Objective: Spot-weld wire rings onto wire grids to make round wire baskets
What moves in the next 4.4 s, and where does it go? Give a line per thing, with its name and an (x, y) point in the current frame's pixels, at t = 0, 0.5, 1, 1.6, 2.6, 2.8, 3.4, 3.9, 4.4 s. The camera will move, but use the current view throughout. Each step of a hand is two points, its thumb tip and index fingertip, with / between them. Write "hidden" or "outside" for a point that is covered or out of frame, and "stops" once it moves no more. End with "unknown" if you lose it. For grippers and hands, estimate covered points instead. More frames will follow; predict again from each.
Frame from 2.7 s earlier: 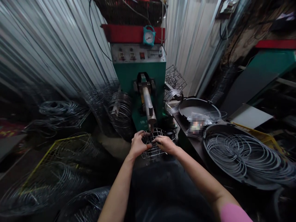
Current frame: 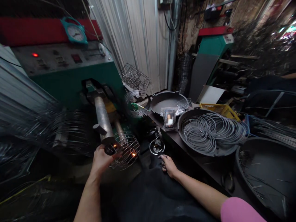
round wire basket: hidden (130, 156) (129, 158) (126, 160) (125, 162) (125, 165) outside outside outside
round wire grid basket frame: hidden hidden hidden hidden (126, 152) (126, 154) (125, 155) (133, 163) (130, 169)
right hand: (160, 155)/(159, 158) (160, 154)/(160, 157) (160, 155)/(159, 157) (134, 143)/(132, 143) (122, 135)/(126, 135) (124, 137)/(128, 137) (128, 145)/(129, 147) (132, 154)/(134, 155) (131, 163)/(136, 161)

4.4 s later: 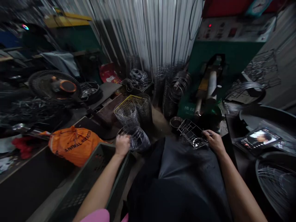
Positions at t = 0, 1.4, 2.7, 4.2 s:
round wire grid basket frame: (193, 134) (185, 162) stops
left hand: (127, 139)/(129, 138) (177, 144)/(178, 138) (188, 107)/(180, 98) (174, 155)/(173, 150)
right hand: (203, 131)/(202, 134) (205, 157)/(203, 163) outside (206, 157)/(203, 154)

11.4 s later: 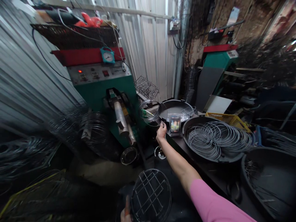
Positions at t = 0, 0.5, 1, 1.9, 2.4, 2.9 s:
plain wire ring: (152, 113) (143, 118) (146, 199) (148, 196) (150, 197) (153, 193)
right hand: (162, 122)/(161, 122) (160, 116)/(157, 114) (152, 170)/(150, 173) (157, 173)/(155, 170) (162, 178)/(157, 173) (163, 177)/(158, 172)

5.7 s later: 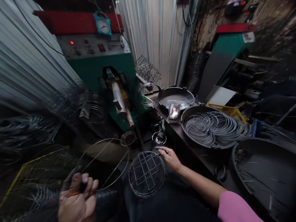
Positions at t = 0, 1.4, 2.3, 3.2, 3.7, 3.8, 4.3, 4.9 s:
round wire grid basket frame: (147, 174) (145, 173) (146, 174) (146, 172) (146, 172) (146, 173) (144, 187) (143, 188)
right hand: (159, 150)/(154, 149) (153, 153)/(149, 151) (153, 156)/(149, 151) (160, 145)/(158, 143) (161, 143)/(161, 142) (161, 145)/(161, 144) (168, 157)/(167, 156) (170, 145)/(168, 143)

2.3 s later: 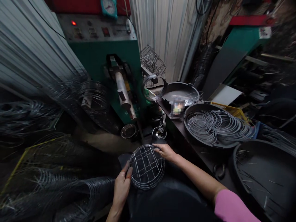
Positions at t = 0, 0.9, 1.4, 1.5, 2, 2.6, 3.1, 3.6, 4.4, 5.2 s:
round wire grid basket frame: (147, 166) (147, 165) (147, 165) (147, 166) (145, 179) (144, 180) (139, 137) (144, 136) (144, 138) (141, 136)
left hand: (131, 167)/(130, 161) (138, 173)/(126, 159) (149, 140)/(146, 146) (150, 145)/(147, 149) (140, 161)/(142, 154) (138, 172)/(136, 155) (137, 143)/(129, 131) (143, 142)/(139, 131) (143, 144)/(137, 131) (139, 140)/(134, 129)
right hand: (154, 151)/(151, 145) (162, 140)/(160, 138) (163, 138)/(162, 137) (163, 140)/(162, 139) (169, 153)/(169, 151) (172, 141)/(171, 139) (169, 148)/(166, 146) (153, 142)/(151, 137) (148, 143)/(142, 140) (144, 139)/(141, 140)

